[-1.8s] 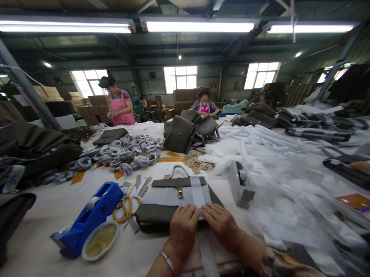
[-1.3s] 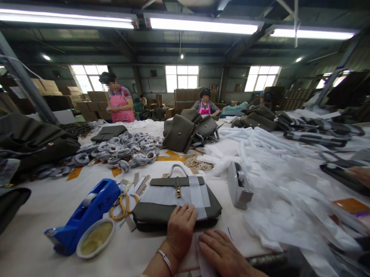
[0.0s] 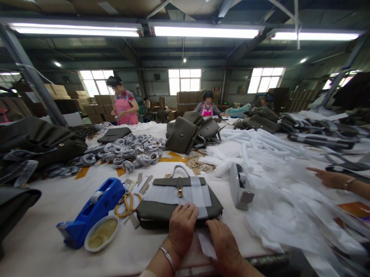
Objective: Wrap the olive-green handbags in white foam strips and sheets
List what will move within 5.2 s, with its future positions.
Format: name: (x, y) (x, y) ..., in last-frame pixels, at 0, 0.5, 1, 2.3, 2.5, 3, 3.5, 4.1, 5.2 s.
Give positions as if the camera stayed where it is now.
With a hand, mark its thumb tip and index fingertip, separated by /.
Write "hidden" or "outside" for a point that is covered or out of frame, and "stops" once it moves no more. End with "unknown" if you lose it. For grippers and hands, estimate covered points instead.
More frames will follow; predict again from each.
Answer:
left hand: (196, 217)/(199, 211) (195, 216)/(199, 211) (195, 216)/(199, 210) (195, 217)/(199, 211) (195, 216)/(199, 211) (196, 218)/(199, 212) (200, 233)/(203, 223) (194, 217)/(195, 225) (192, 218)/(196, 220)
right hand: (212, 237)/(205, 225) (202, 232)/(200, 226) (211, 250)/(203, 253) (203, 233)/(202, 237) (207, 233)/(203, 239) (204, 235)/(200, 237) (201, 222)/(201, 228) (202, 205)/(207, 210) (208, 211)/(204, 215)

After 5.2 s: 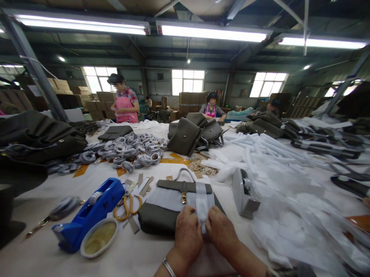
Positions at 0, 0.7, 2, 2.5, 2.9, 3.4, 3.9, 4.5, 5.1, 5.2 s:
left hand: (195, 225)/(200, 228) (199, 222)/(206, 221) (205, 229)/(208, 217) unknown
right hand: (212, 218)/(208, 222) (205, 221)/(198, 209) (256, 181)/(252, 183) (256, 192)/(256, 198) (253, 213)/(255, 222) (210, 209)/(210, 210) (201, 204)/(200, 196) (252, 175)/(252, 180) (254, 193)/(255, 199) (257, 201)/(256, 207)

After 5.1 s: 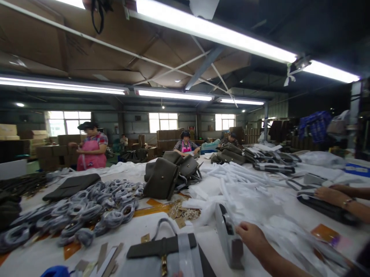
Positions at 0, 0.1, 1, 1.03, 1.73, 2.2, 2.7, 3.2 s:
olive-green handbag with gold clasp: (163, 262) (163, 262) (163, 262) (163, 262) (163, 262) (163, 262) outside outside
white foam strip: (186, 257) (186, 257) (186, 257) (186, 257) (186, 257) (186, 257) outside (180, 257)
white foam sheet: (157, 266) (157, 266) (157, 266) (157, 266) (157, 266) (157, 266) (158, 275) (166, 271)
right hand: (236, 231)/(238, 239) (241, 241)/(242, 249) unknown

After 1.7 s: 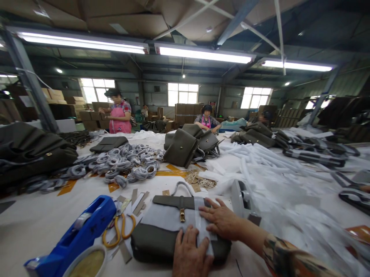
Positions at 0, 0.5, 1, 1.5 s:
olive-green handbag with gold clasp: (181, 228) (181, 228) (183, 239) (185, 236)
white foam strip: (202, 222) (202, 222) (206, 233) (202, 217)
white foam sheet: (175, 218) (175, 218) (177, 220) (184, 220)
left hand: (212, 256)/(208, 239) (214, 261)/(210, 241) (142, 252)/(156, 234) (162, 260)/(172, 244)
right hand: (207, 228)/(199, 213) (213, 261)/(201, 232) (221, 265)/(201, 240) (208, 254)/(193, 230)

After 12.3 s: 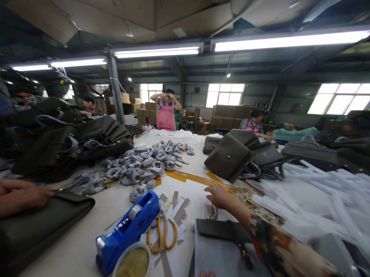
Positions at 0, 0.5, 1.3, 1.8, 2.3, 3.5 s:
olive-green handbag with gold clasp: (237, 254) (237, 254) (237, 254) (245, 257) (247, 248) (244, 248)
white foam strip: (209, 208) (212, 204) (221, 273) outside outside outside
white foam sheet: (227, 256) (227, 256) (227, 256) (243, 261) (242, 250) (244, 251)
right hand: (209, 198)/(205, 193) (215, 190)/(213, 192) outside outside outside outside

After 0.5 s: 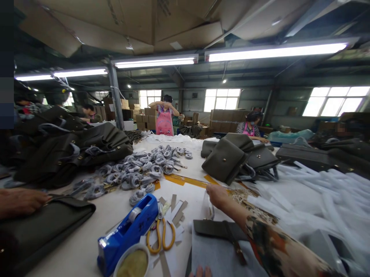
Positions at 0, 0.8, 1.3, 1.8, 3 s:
olive-green handbag with gold clasp: (234, 254) (234, 254) (242, 257) (244, 248) (241, 248)
white foam strip: (208, 205) (215, 267) outside (216, 273) outside
white foam sheet: (224, 255) (224, 255) (237, 258) (237, 248) (239, 248)
right hand: (211, 191)/(210, 194) outside outside outside outside

